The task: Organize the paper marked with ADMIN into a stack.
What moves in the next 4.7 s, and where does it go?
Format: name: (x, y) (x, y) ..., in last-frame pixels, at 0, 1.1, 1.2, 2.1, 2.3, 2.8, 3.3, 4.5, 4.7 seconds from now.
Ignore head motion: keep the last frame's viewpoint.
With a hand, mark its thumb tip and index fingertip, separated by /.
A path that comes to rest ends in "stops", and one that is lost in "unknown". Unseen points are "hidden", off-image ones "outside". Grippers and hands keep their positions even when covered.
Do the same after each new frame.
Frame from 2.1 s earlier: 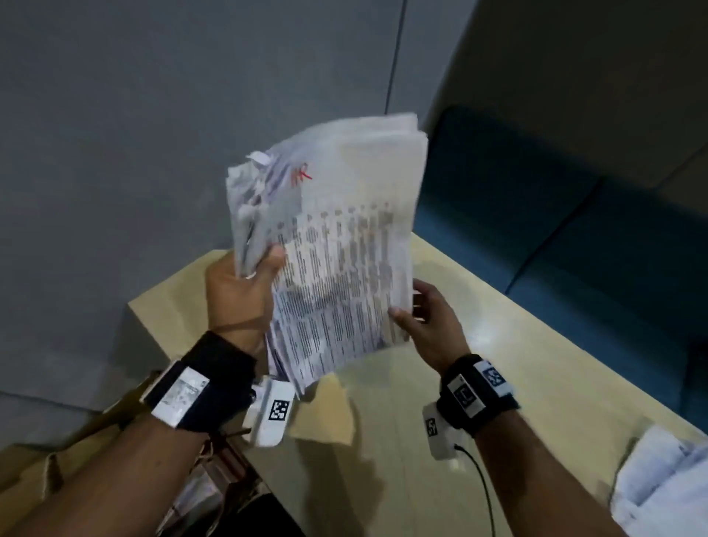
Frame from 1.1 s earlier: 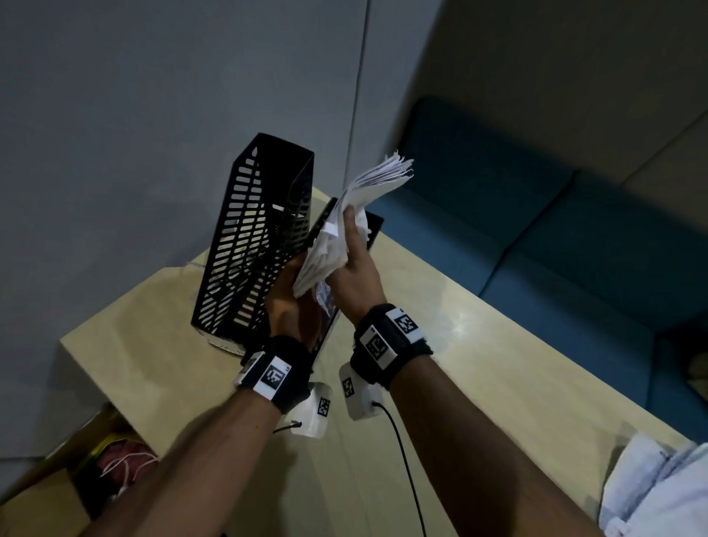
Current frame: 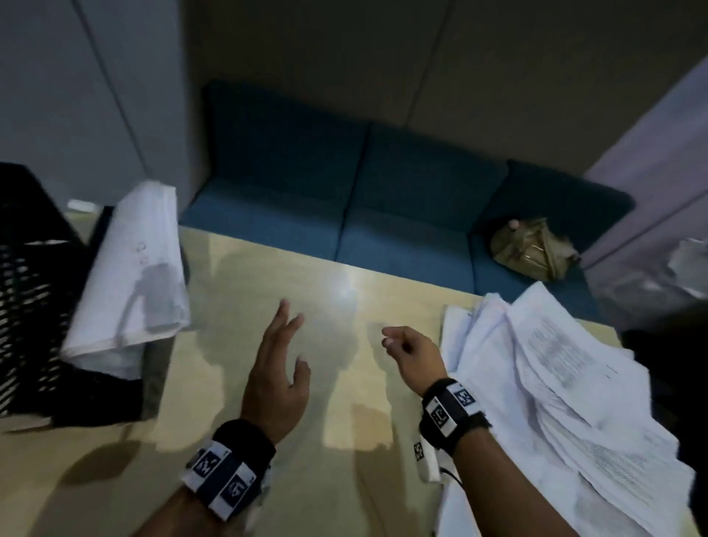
stack of ADMIN papers: hidden hidden hidden (518, 467) (497, 468) (504, 455) (500, 461) (492, 484) (443, 476)
printed sheets marked ADMIN in red and black: hidden hidden hidden hidden hidden (609, 454) (609, 454) (609, 454) (549, 437)
left hand: (301, 358)/(302, 315) (488, 461)/(496, 447) (489, 463)/(497, 452) (512, 430)/(479, 405) (477, 437)/(441, 405) (477, 421)/(460, 399) (483, 423)/(468, 400) (470, 447)/(457, 432) (413, 433)/(405, 435)
right hand: (385, 340)/(380, 333) (563, 444)/(562, 410) (555, 437)/(546, 408) (490, 433)/(485, 421) (510, 407)/(513, 385) (500, 464)/(487, 448) (534, 448)/(530, 438) (534, 419)/(529, 424) (551, 405)/(561, 388)

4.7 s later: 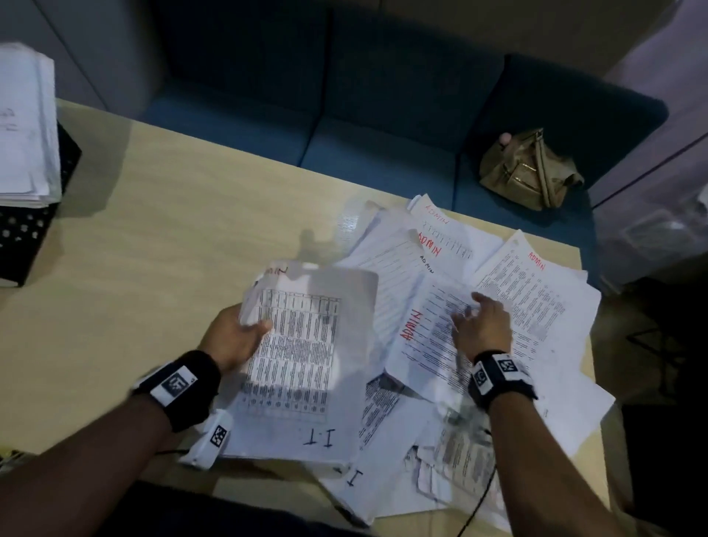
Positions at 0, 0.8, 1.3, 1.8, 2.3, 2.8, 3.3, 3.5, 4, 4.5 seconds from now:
stack of ADMIN papers: (301, 363) (238, 366) (236, 368) (238, 367) (191, 253) (263, 232) (301, 241) (282, 296) (293, 367) (321, 353)
printed sheets marked ADMIN in red and black: (440, 341) (410, 344) (420, 336) (378, 334) (361, 319) (365, 317) (348, 314) (384, 290) (363, 343) hidden
left hand: (272, 318)/(267, 321) (203, 331)/(198, 311) (201, 332)/(201, 312) (200, 330)/(202, 312) (133, 236)/(136, 243) (230, 233)/(224, 221) (283, 232)/(311, 229) (290, 265)/(316, 261) (275, 311)/(281, 307) (281, 324)/(277, 309)
right hand: (453, 311)/(473, 296) (419, 307)/(433, 309) (427, 299)/(436, 284) (414, 316)/(423, 314) (462, 307)/(423, 303) (440, 300)/(410, 299) (428, 265)/(411, 259) (454, 246)/(453, 263) (415, 300)/(415, 307) (405, 305)/(404, 310)

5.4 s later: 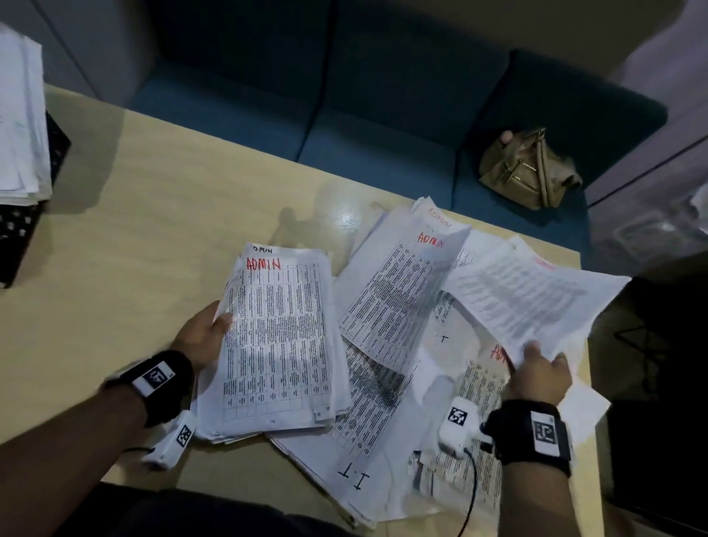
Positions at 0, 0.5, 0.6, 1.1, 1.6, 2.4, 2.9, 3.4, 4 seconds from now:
stack of ADMIN papers: (277, 345) (275, 347) (273, 347) (276, 346) (271, 337) (298, 337) (309, 347) (310, 381) (302, 404)
printed sheet with small red ADMIN: (531, 299) (543, 244) (453, 258) (374, 283) (395, 246) (284, 337) (284, 325) (269, 350) hidden
left hand: (229, 314)/(232, 302) (228, 313)/(234, 304) (228, 310)/(234, 303) (248, 322)/(234, 302) (229, 305)/(230, 305) (262, 290)/(259, 310) (281, 330)/(271, 316) (305, 315)/(294, 264) (297, 339)/(291, 286)
right hand: (538, 344)/(549, 348) (529, 326)/(535, 318) (476, 325)/(495, 325) (407, 311)/(437, 317) (448, 285)/(460, 279) (384, 321)/(396, 311) (363, 333)/(380, 329) (365, 340)/(375, 323) (361, 320)/(362, 311)

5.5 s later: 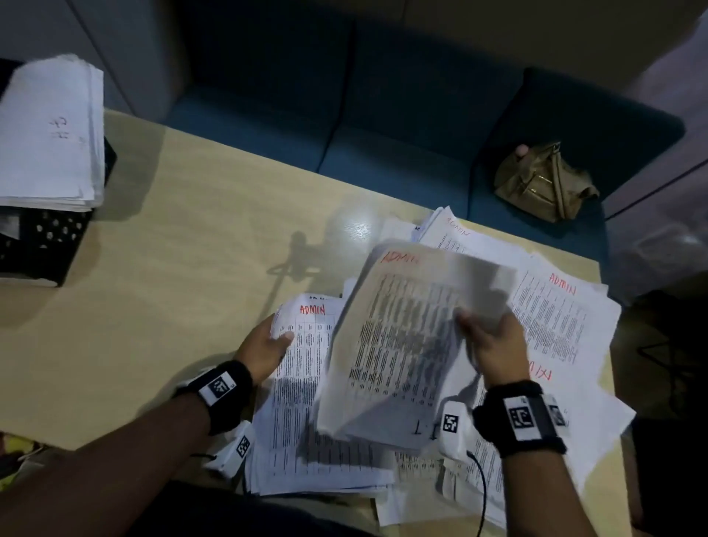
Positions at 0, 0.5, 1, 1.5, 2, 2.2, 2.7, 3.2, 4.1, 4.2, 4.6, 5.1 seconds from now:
stack of ADMIN papers: (301, 404) (330, 396) (327, 411) (330, 409) (331, 408) (333, 408) (332, 408) (333, 365) (335, 371) (336, 373) (317, 408) (316, 410)
printed sheet marked ADMIN and I.T: (407, 343) (333, 387) hidden hidden hidden hidden hidden hidden hidden hidden hidden hidden
printed sheet marked ADMIN and I.T: hidden (420, 309) (408, 315) (413, 326) (477, 307) (459, 321) (446, 305) (504, 290) (338, 367) hidden hidden hidden
left hand: (291, 332)/(294, 315) (309, 334)/(307, 316) (305, 343)/(320, 319) (311, 355)/(308, 343) (311, 352)/(311, 343) (315, 351)/(311, 340) (316, 352)/(313, 339) (298, 314)/(294, 318) (310, 318)/(302, 308) (308, 323)/(302, 317) (311, 337)/(314, 295) (301, 352)/(303, 326)
right hand: (456, 310)/(466, 306) (379, 338)/(407, 322) (401, 321)/(403, 308) (445, 338)/(454, 337) (522, 322)/(524, 330) (499, 330)/(509, 336) (474, 324)/(483, 320) (532, 322)/(543, 336) (381, 355)/(388, 360) (385, 343)/(403, 333) (376, 347)/(384, 311) (441, 314)/(459, 314)

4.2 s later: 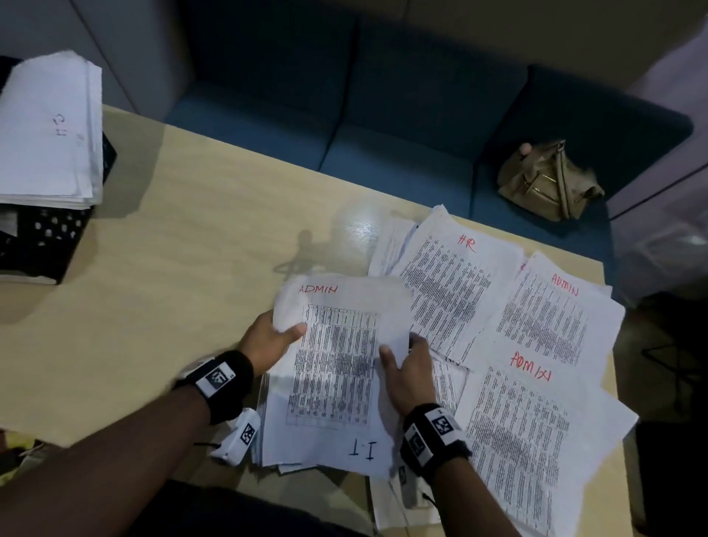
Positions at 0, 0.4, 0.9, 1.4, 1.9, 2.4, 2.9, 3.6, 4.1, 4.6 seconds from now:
stack of ADMIN papers: (334, 373) (314, 408) (314, 410) (312, 395) (310, 394) (345, 366) (347, 362) (335, 369) (318, 357) (315, 359)
printed sheets with red HR heading: (450, 288) (450, 288) (446, 285) (448, 288) (476, 297) (422, 337) hidden hidden hidden hidden
printed sheets marked ADMIN and I.T: hidden hidden hidden hidden hidden (452, 285) (452, 285) (448, 282) (440, 278) (433, 277)
left hand: (306, 322)/(300, 316) (308, 336)/(312, 294) (298, 351)/(302, 325) (287, 342)/(291, 321) (287, 342)/(290, 324) (307, 317)/(300, 309) (310, 309)/(308, 297) (298, 313)/(292, 297) (279, 304)/(277, 294) (275, 306)/(272, 298)
right hand: (383, 343)/(402, 333) (374, 347)/(383, 311) (441, 314)/(460, 314) (467, 341)/(487, 331) (506, 337)/(516, 342) (424, 374)/(432, 352) (402, 352)/(406, 338) (468, 342)/(500, 325) (460, 342)/(465, 333) (442, 340)/(467, 315)

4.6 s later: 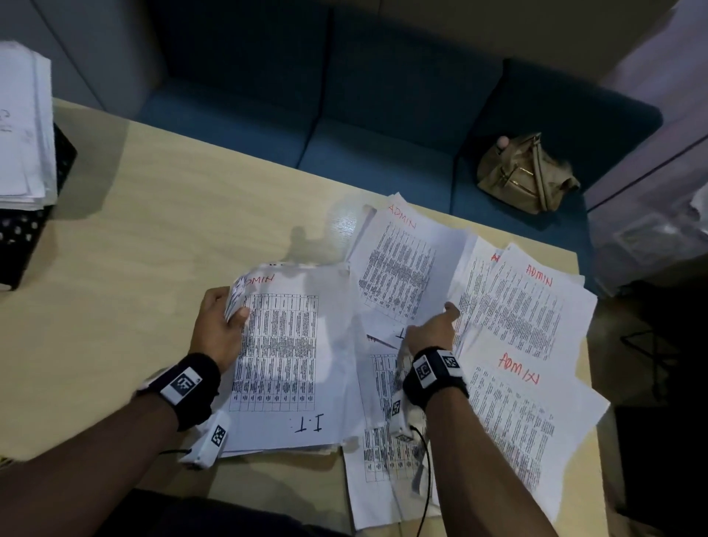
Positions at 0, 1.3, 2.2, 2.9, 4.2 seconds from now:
stack of ADMIN papers: (288, 359) (303, 359) (305, 364) (303, 370) (319, 384)
printed sheets marked ADMIN and I.T: (407, 271) (371, 319) hidden hidden hidden
printed sheet with large red ADMIN: (511, 426) (511, 426) (498, 420) (483, 368) (329, 373)
printed sheet with red ADMIN: (529, 312) (529, 312) (529, 312) (529, 312) (514, 321)
left hand: (245, 306)/(242, 298) (264, 303)/(264, 297) (266, 307)/(260, 287) (273, 311)/(273, 291) (290, 325)/(288, 309)
right hand: (418, 335)/(443, 309) (360, 375)/(357, 364) (511, 409)/(566, 431) (520, 343)/(524, 338) (520, 378)/(561, 384)

